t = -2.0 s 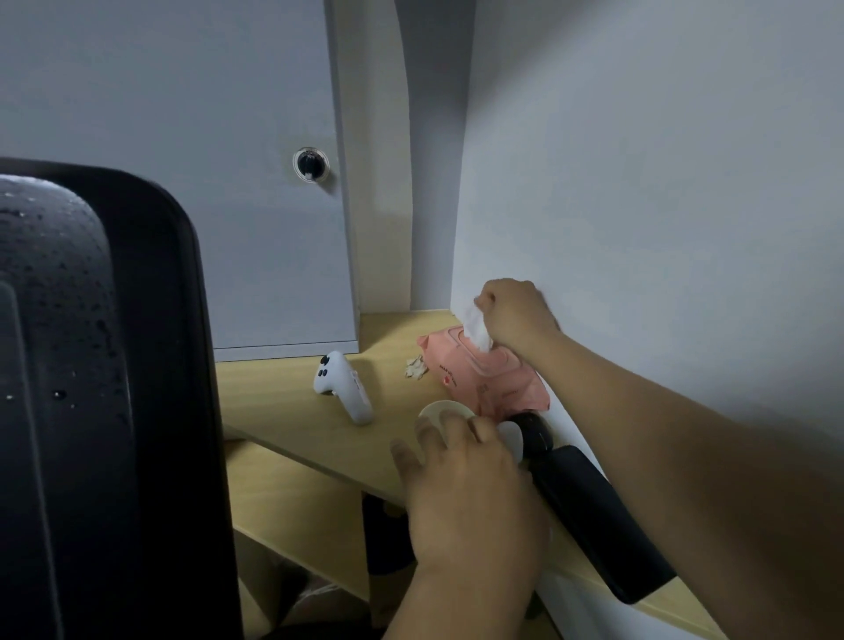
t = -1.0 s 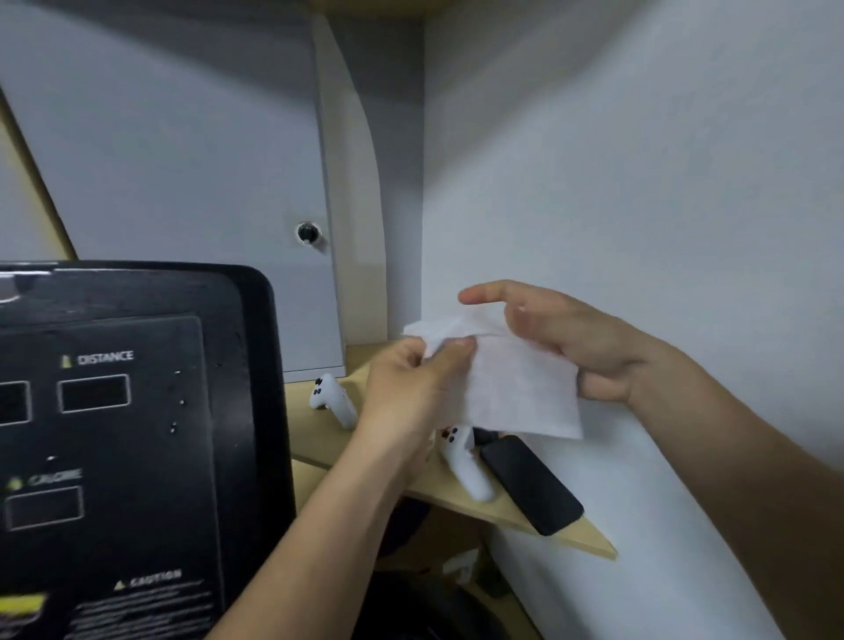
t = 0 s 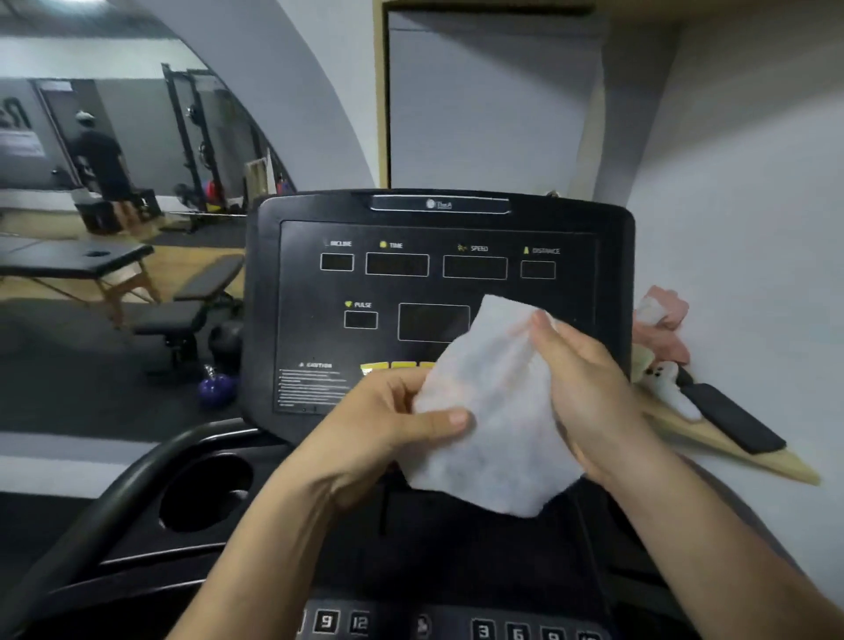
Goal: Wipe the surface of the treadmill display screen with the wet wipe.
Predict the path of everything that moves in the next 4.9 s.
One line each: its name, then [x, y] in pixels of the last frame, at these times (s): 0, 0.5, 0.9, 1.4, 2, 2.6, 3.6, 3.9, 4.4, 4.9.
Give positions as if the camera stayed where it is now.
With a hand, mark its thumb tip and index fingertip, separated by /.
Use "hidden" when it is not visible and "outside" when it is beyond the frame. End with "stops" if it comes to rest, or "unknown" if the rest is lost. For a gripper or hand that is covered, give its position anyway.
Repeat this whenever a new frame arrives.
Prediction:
white wet wipe: [494, 409] [348, 426] [390, 405] [400, 393] [429, 378] [449, 265] [477, 217] [438, 218] [370, 228] [507, 215]
left hand: [468, 421]/[478, 404] [321, 365]/[326, 378] [342, 372]/[348, 378] [338, 326]/[352, 361] [388, 325]/[383, 340] [420, 170]/[407, 166] [442, 177]/[409, 205] [396, 131]/[407, 183] [395, 145]/[396, 186] [394, 131]/[401, 181]
right hand: [529, 314]/[493, 333] [391, 388]/[377, 372] [450, 354]/[445, 389] [481, 356]/[466, 370] [487, 354]/[484, 352] [457, 174]/[461, 152] [488, 192]/[509, 206] [438, 193]/[468, 200] [359, 192]/[379, 182] [509, 188]/[537, 215]

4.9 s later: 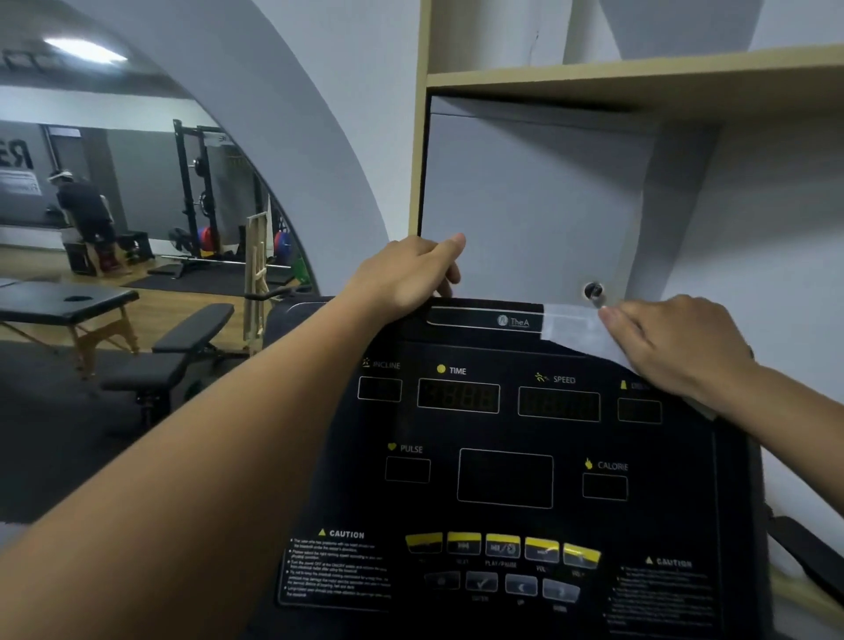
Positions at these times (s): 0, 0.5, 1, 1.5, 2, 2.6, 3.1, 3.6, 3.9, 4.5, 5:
white wet wipe: [593, 335] [508, 316] [337, 333] [342, 395] [345, 346] [331, 364] [305, 540] [304, 311] [307, 331] [307, 511] [277, 539]
left hand: [462, 232]/[461, 285] [438, 226]/[435, 265] [330, 280]/[318, 313] [260, 457]/[263, 492] [267, 388]/[277, 370] [261, 393]/[298, 383] [262, 518]/[295, 531] [293, 298]/[317, 302] [290, 356]/[299, 343] [277, 578]/[270, 521] [240, 477]/[260, 507]
right hand: [606, 309]/[626, 335] [386, 289]/[410, 286] [317, 300]/[340, 283] [250, 475]/[237, 419] [282, 418]/[259, 356] [248, 427]/[248, 352] [236, 609]/[207, 545] [304, 323]/[305, 267] [300, 357]/[303, 292] [286, 567]/[279, 475] [262, 494]/[268, 479]

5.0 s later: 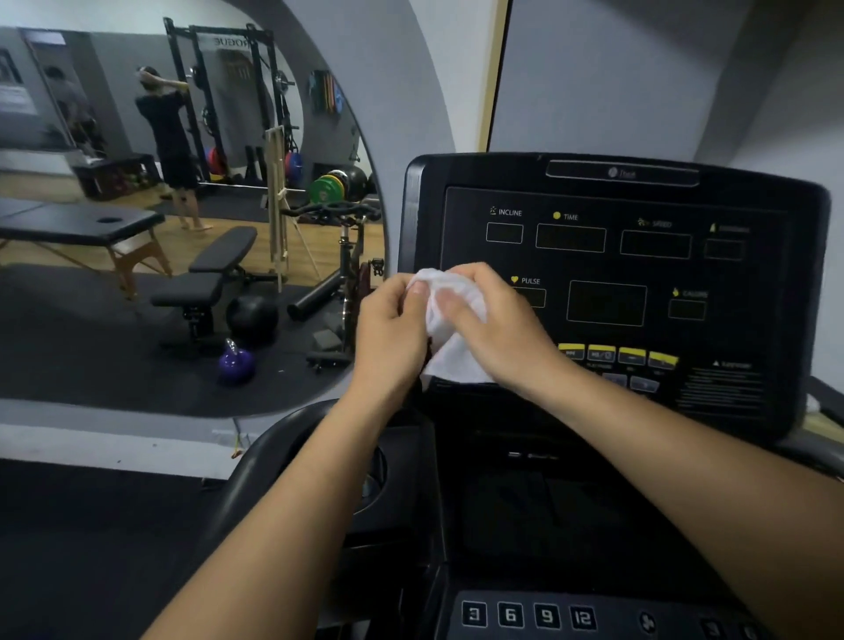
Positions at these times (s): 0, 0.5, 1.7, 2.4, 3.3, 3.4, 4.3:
white wet wipe: [451, 327] [477, 306] [441, 219] [424, 210] [430, 206] [428, 166] [397, 304]
left hand: [418, 285]/[436, 305] [472, 289]/[493, 305] [379, 298]/[408, 298] [357, 309]/[385, 303] [363, 314]/[391, 318] [361, 313]/[391, 317] [350, 336]/[398, 355]
right hand: [441, 292]/[438, 287] [485, 231]/[465, 292] [471, 216]/[455, 206] [450, 217]/[415, 201] [455, 219]/[422, 211] [453, 184]/[427, 162] [424, 320]/[393, 318]

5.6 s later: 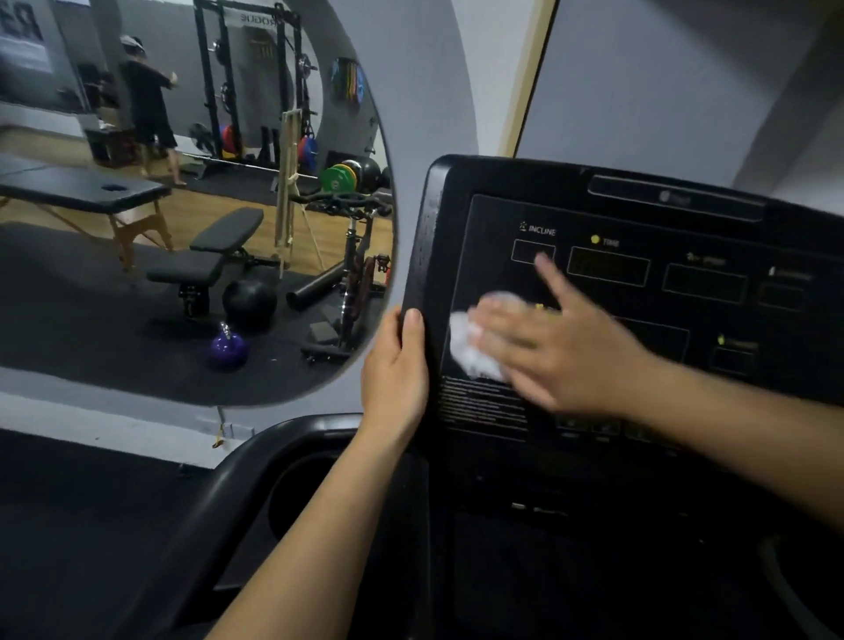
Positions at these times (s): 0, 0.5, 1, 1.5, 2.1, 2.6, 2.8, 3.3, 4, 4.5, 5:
white wet wipe: [480, 338] [487, 403] [503, 449] [567, 392] [561, 396] [600, 356] [612, 457] [630, 478] [747, 305] [750, 380] [765, 433]
left hand: [413, 312]/[429, 321] [408, 317]/[406, 312] [420, 333]/[393, 295] [543, 383]/[538, 342] [531, 380]/[532, 337] [566, 418]/[573, 386] [566, 421]/[568, 390] [566, 424]/[576, 375] stops
right hand: [509, 366]/[482, 329] [515, 419]/[481, 395] [546, 481]/[503, 457] [588, 410]/[569, 379] [581, 419]/[560, 384] [627, 392]/[610, 344] [650, 479]/[620, 448] [655, 493]/[623, 472] [765, 338]/[744, 311] [775, 424]/[751, 391] [778, 468]/[758, 452]

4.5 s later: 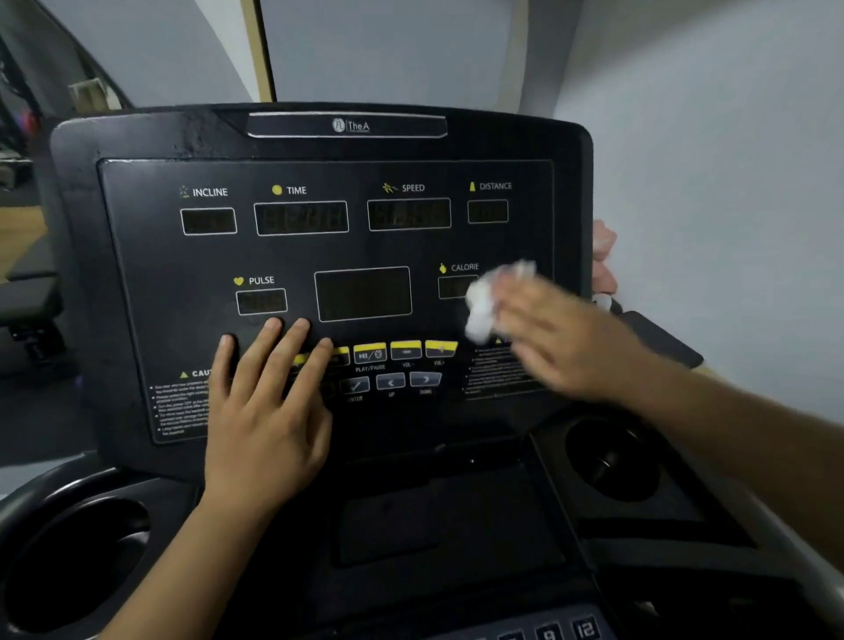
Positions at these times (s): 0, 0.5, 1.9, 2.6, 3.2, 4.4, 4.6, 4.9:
white wet wipe: [491, 298] [506, 346] [161, 487] [219, 540] [336, 493] [416, 436] [465, 429] [567, 335]
left hand: [312, 390]/[315, 340] [310, 390]/[316, 338] [71, 396]/[146, 406] [126, 391]/[170, 421] [138, 413]/[129, 472] [323, 473]/[327, 465] [324, 473]/[325, 470] [439, 457]/[437, 428]
right hand: [513, 335]/[495, 308] [515, 377]/[506, 366] [191, 517]/[190, 503] [247, 530]/[241, 522] [357, 496]/[342, 484] [414, 456]/[398, 445] [473, 441]/[459, 426] [571, 338]/[569, 323]

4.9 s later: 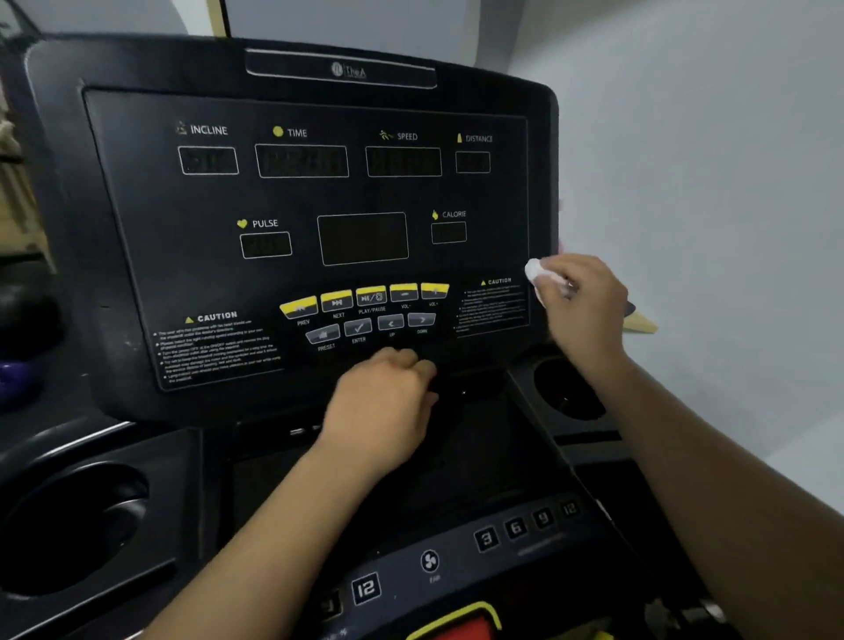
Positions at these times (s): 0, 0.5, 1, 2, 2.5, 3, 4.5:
white wet wipe: [541, 276] [540, 165] [521, 133] [527, 162] [518, 206] [541, 280] [513, 340]
left hand: [442, 384]/[436, 362] [495, 368]/[477, 363] [494, 364]/[473, 360] [491, 364]/[460, 364] stops
right hand: [544, 278]/[542, 266] [542, 186]/[534, 171] [518, 175]/[511, 134] [540, 182]/[540, 135] [519, 233]/[531, 179] [523, 300]/[529, 279] [504, 305]/[491, 334]

